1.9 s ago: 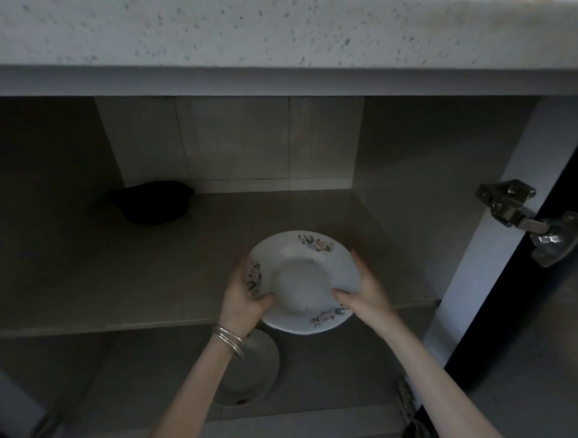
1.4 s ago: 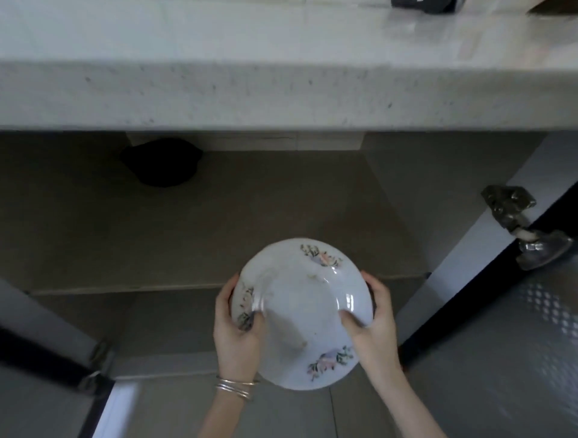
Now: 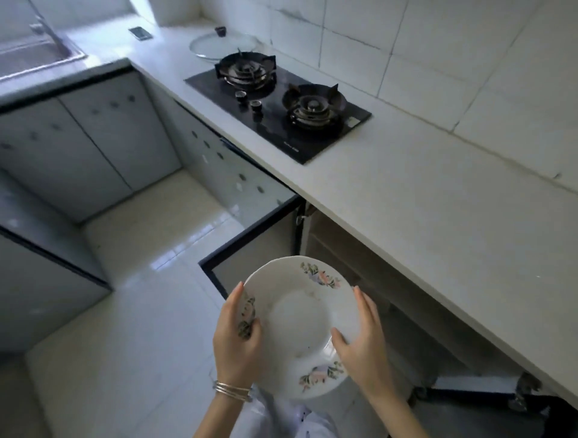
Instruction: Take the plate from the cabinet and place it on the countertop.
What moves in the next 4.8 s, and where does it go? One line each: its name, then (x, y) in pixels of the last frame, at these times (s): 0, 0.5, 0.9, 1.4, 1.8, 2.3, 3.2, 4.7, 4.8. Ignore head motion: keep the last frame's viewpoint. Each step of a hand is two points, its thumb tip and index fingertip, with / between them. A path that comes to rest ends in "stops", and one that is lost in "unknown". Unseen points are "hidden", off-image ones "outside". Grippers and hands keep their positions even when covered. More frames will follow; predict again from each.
white plate with pink floral pattern: (298, 327) (166, 322) (32, 277) outside outside outside outside outside outside
left hand: (257, 318)/(244, 283) (122, 328)/(97, 303) outside outside outside outside outside outside outside
right hand: (332, 331)/(352, 286) (199, 305)/(206, 265) (69, 264)/(77, 224) (38, 219)/(33, 179) (8, 137)/(1, 103) outside outside outside outside

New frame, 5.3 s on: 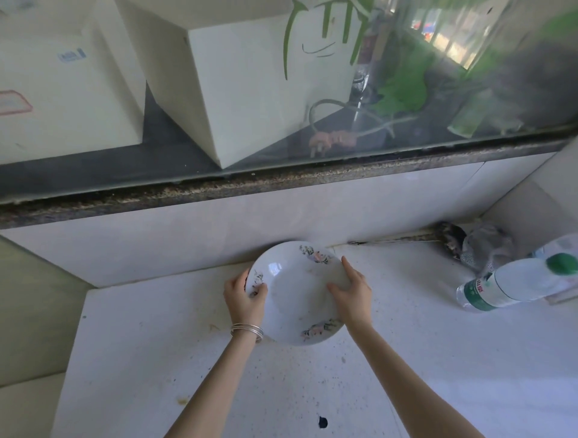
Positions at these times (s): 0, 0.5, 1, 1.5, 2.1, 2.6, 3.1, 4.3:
left hand: (264, 286)/(259, 277) (266, 283)/(261, 269) (269, 286)/(254, 256) (276, 422)/(254, 368) outside unknown
right hand: (331, 286)/(344, 257) (331, 281)/(344, 253) (359, 270)/(366, 234) (345, 393)/(340, 332) outside unknown

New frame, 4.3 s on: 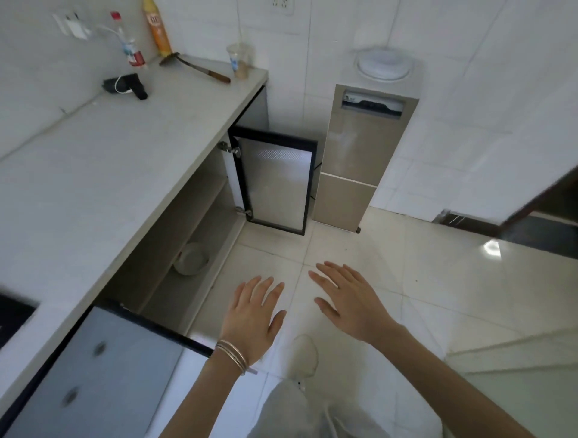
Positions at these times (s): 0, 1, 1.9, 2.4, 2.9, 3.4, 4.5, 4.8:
white plate with red fruit pattern: (191, 258) (191, 258) (191, 258) (191, 258) (191, 258) (196, 259) (209, 267) (214, 266)
left hand: (283, 305)/(277, 294) (277, 212)/(264, 211) (227, 239)/(219, 240) (220, 265)/(213, 264) (209, 268)/(203, 265) (207, 268)/(205, 266) (205, 275)/(190, 275) (210, 272)/(197, 272)
right hand: (317, 296)/(313, 274) (295, 190)/(282, 187) (236, 223)/(227, 219) (227, 249)/(220, 247) (215, 256)/(209, 258) (212, 259)/(209, 260) (213, 259)/(206, 248) (217, 258)/(211, 248)

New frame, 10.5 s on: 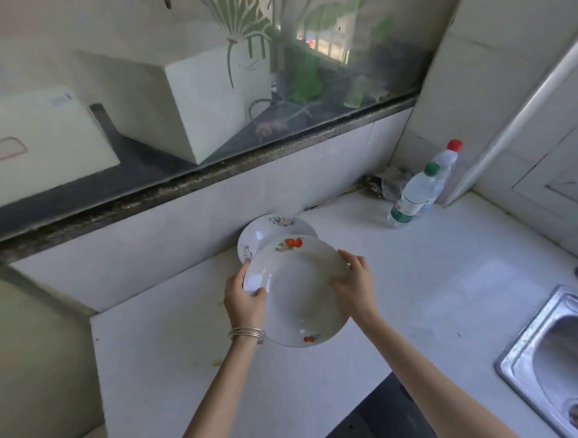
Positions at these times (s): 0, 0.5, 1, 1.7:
white plate with red fruit pattern: (298, 291) (287, 270) (284, 254) (279, 247)
left hand: (262, 287)/(251, 262) (251, 274)/(242, 252) (256, 259)/(245, 246) (252, 254)/(238, 240)
right hand: (336, 282)/(337, 252) (318, 260)/(318, 237) (312, 242)/(308, 224) (304, 236)/(303, 218)

